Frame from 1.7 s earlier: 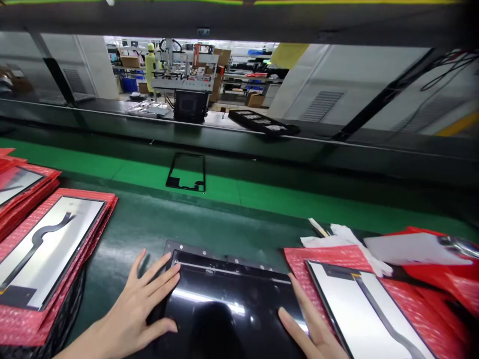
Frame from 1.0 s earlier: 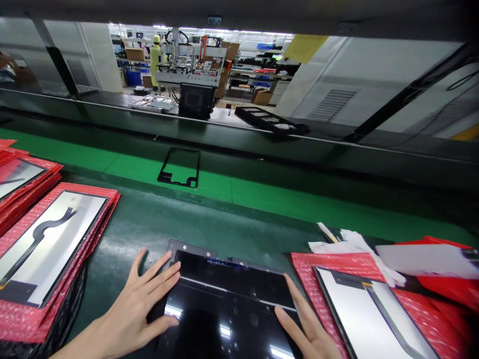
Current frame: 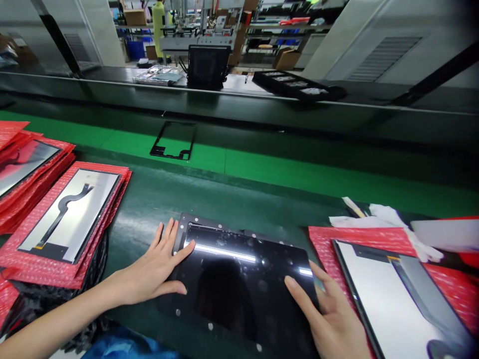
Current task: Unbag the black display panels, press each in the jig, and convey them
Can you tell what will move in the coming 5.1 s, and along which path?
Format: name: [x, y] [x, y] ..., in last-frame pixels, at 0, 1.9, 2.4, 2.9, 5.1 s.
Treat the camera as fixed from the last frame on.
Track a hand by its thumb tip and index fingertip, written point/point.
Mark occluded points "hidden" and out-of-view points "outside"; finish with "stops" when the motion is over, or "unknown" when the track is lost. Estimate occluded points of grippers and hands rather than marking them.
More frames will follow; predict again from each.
black display panel: [245, 289] [210, 278] [213, 282] [218, 280] [181, 134]
right hand: [290, 275]/[302, 257] [302, 343]/[310, 268] [299, 349]/[316, 282] [293, 249]/[300, 241] unknown

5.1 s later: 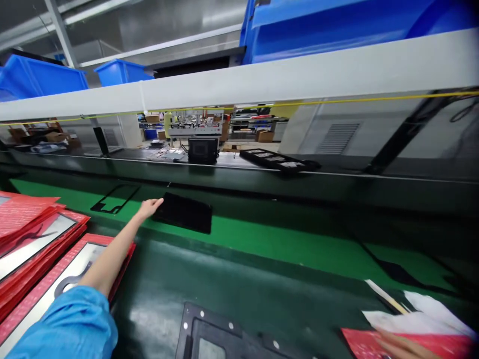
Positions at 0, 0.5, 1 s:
thin black plastic frame: [115, 198] [138, 229] [181, 286]

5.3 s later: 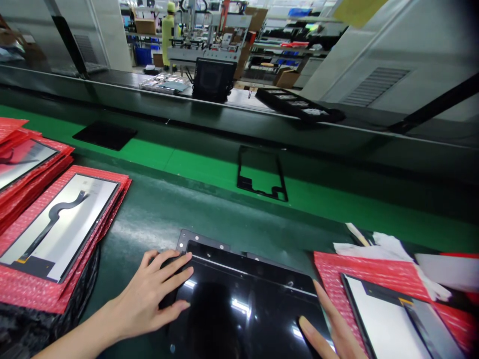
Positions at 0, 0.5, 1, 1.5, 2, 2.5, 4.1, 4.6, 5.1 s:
black display panel: [247, 309] [246, 324] [248, 325] [249, 322] [245, 322] [234, 314] [231, 291] [232, 307] [217, 308]
left hand: [179, 296]/[193, 270] [173, 276]/[189, 255] [179, 296]/[198, 267] [181, 307]/[198, 269] [180, 305]/[198, 269] [186, 288]/[197, 260] [187, 281]/[196, 245] [197, 279]/[196, 236] unknown

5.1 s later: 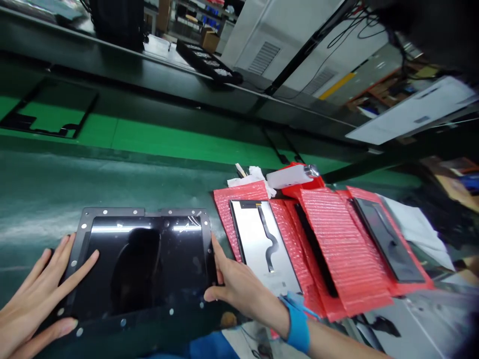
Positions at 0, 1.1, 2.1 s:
black display panel: [142, 265] [138, 283] [107, 121]
right hand: [206, 295]/[212, 232] [166, 224]/[149, 210] unknown

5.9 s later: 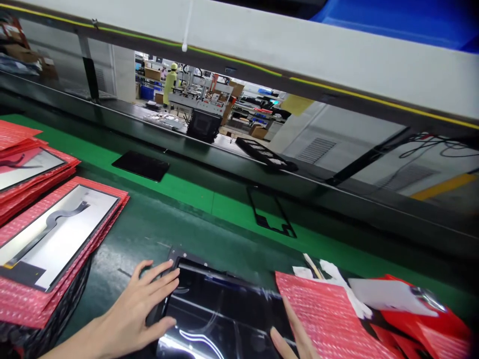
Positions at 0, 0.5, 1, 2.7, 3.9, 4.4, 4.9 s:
black display panel: [225, 321] [220, 313] [220, 325] [216, 323] [199, 325] [197, 326] [207, 329]
left hand: [166, 311]/[181, 281] [164, 311]/[178, 280] [160, 294]/[173, 267] [179, 288]/[187, 258] unknown

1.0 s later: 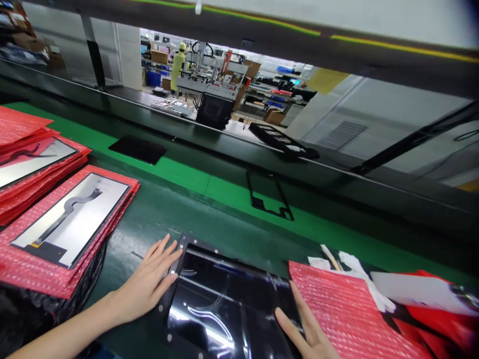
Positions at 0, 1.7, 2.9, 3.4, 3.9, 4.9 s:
black display panel: [232, 309] [227, 307] [210, 308] [208, 308] [218, 312] [233, 313]
left hand: [172, 277]/[184, 253] [190, 273]/[198, 245] unknown
right hand: [281, 308]/[294, 283] [274, 287]/[285, 281] outside/[298, 318] outside/[296, 318] [299, 308]/[292, 283] [261, 276]/[248, 259]

